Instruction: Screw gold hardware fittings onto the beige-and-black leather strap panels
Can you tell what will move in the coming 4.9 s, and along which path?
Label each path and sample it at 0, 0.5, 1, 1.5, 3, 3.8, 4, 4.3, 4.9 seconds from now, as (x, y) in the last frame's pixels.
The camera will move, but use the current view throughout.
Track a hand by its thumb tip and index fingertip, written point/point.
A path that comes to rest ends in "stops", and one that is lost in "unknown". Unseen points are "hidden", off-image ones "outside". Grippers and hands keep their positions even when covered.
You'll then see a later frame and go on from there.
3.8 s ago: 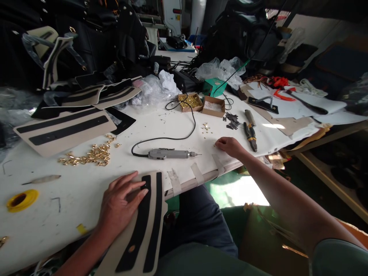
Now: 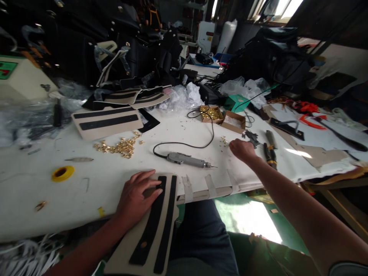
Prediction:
beige-and-black striped leather panel: (149, 222) (159, 222) (159, 227) (161, 228) (162, 225) (162, 227) stops
gray corded electric screwdriver: (189, 160) (189, 160) (189, 160) (189, 160) (185, 155) (170, 160) (168, 161) (167, 162) (167, 165)
right hand: (231, 145)/(234, 147) (230, 144)/(230, 147) (163, 186)/(164, 190) (163, 187)/(165, 189) (185, 161)/(188, 157) (148, 171)/(162, 175) (147, 172)/(162, 176) (146, 174)/(163, 180) (145, 178)/(161, 183)

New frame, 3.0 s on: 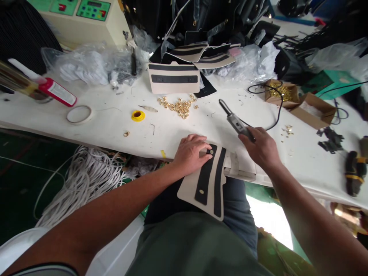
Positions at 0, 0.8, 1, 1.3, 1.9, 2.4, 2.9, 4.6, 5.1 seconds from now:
gray corded electric screwdriver: (241, 129) (255, 123) (251, 124) (250, 124) (250, 128) (254, 127) (252, 128) (239, 128) (221, 137)
right hand: (240, 135)/(242, 132) (224, 128)/(227, 139) (222, 129)/(225, 140) (220, 131)/(227, 143) (218, 135)/(225, 145) (223, 133)/(226, 140) (220, 136)/(224, 144) (211, 134)/(220, 144) (205, 140)/(214, 143)

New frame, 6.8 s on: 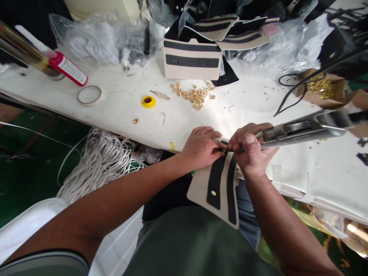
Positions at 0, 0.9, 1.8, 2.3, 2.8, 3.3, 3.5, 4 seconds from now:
beige-and-black striped leather panel: (216, 182) (218, 181) (218, 182) (217, 179) (216, 171) (222, 185) (224, 195) (244, 236)
gray corded electric screwdriver: (293, 131) (293, 130) (293, 128) (279, 130) (251, 113) (247, 129) (254, 135) (254, 135)
left hand: (223, 153)/(226, 148) (223, 152)/(225, 147) (222, 152)/(225, 147) (222, 152)/(225, 147) (220, 152)/(225, 137) (221, 157)/(228, 141) (224, 171)/(229, 166) (226, 217)/(232, 232)
right hand: (244, 135)/(248, 142) (240, 134)/(245, 141) (236, 129)/(244, 139) (236, 134)/(243, 146) (248, 123)/(254, 119) (252, 147)/(254, 138) (241, 176)/(237, 159) (252, 234)/(238, 209)

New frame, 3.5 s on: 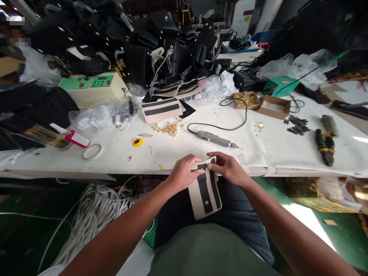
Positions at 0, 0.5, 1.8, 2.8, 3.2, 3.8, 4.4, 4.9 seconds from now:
beige-and-black striped leather panel: (205, 189) (210, 199) (212, 211) (211, 212) (213, 215) (188, 186) (172, 195) (135, 193)
left hand: (201, 171)/(201, 165) (198, 193)/(202, 199) (203, 209)/(206, 212) (201, 214)/(204, 217) (203, 215)/(206, 218) (175, 175)/(169, 176) (166, 197)/(146, 178) (133, 202)/(132, 186)
right hand: (207, 167)/(206, 159) (210, 192)/(203, 184) (209, 206)/(212, 205) (225, 232)/(212, 204) (222, 215)/(214, 202) (201, 188)/(198, 179) (175, 192)/(185, 195) (125, 173)/(135, 176)

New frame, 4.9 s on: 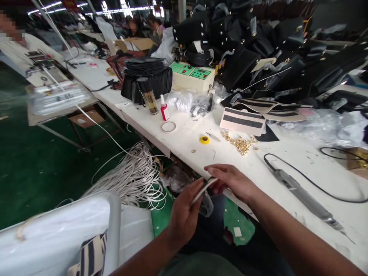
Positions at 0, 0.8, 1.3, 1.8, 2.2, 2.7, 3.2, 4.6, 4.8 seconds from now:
beige-and-black striped leather panel: (204, 192) (189, 192) (197, 185) (293, 271) (321, 271) (304, 256) (299, 255) (270, 243) (262, 238)
left hand: (199, 198)/(204, 182) (189, 183)/(191, 181) (190, 168)/(193, 165) outside outside/(321, 270) (299, 211)/(271, 180) (311, 225)/(289, 210) (269, 207)/(277, 197) (267, 209)/(273, 202)
right hand: (207, 168)/(203, 171) (207, 156)/(207, 157) (221, 149)/(223, 144) (294, 213)/(272, 212) (331, 233)/(311, 222) (331, 238)/(313, 229) (321, 235)/(311, 231) (288, 224)/(278, 225) (288, 225)/(280, 228)

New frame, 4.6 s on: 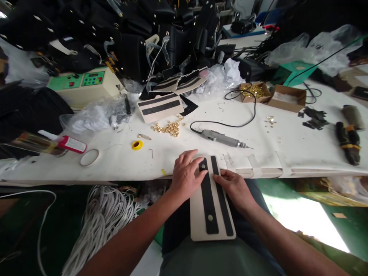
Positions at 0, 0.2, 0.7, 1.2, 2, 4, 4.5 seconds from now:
gray corded electric screwdriver: (223, 139) (223, 139) (220, 138) (227, 131) (234, 143) hidden hidden
right hand: (213, 175)/(213, 178) (215, 175)/(216, 179) (212, 141)/(216, 133) (221, 130)/(221, 131) (241, 130)/(221, 140) unknown

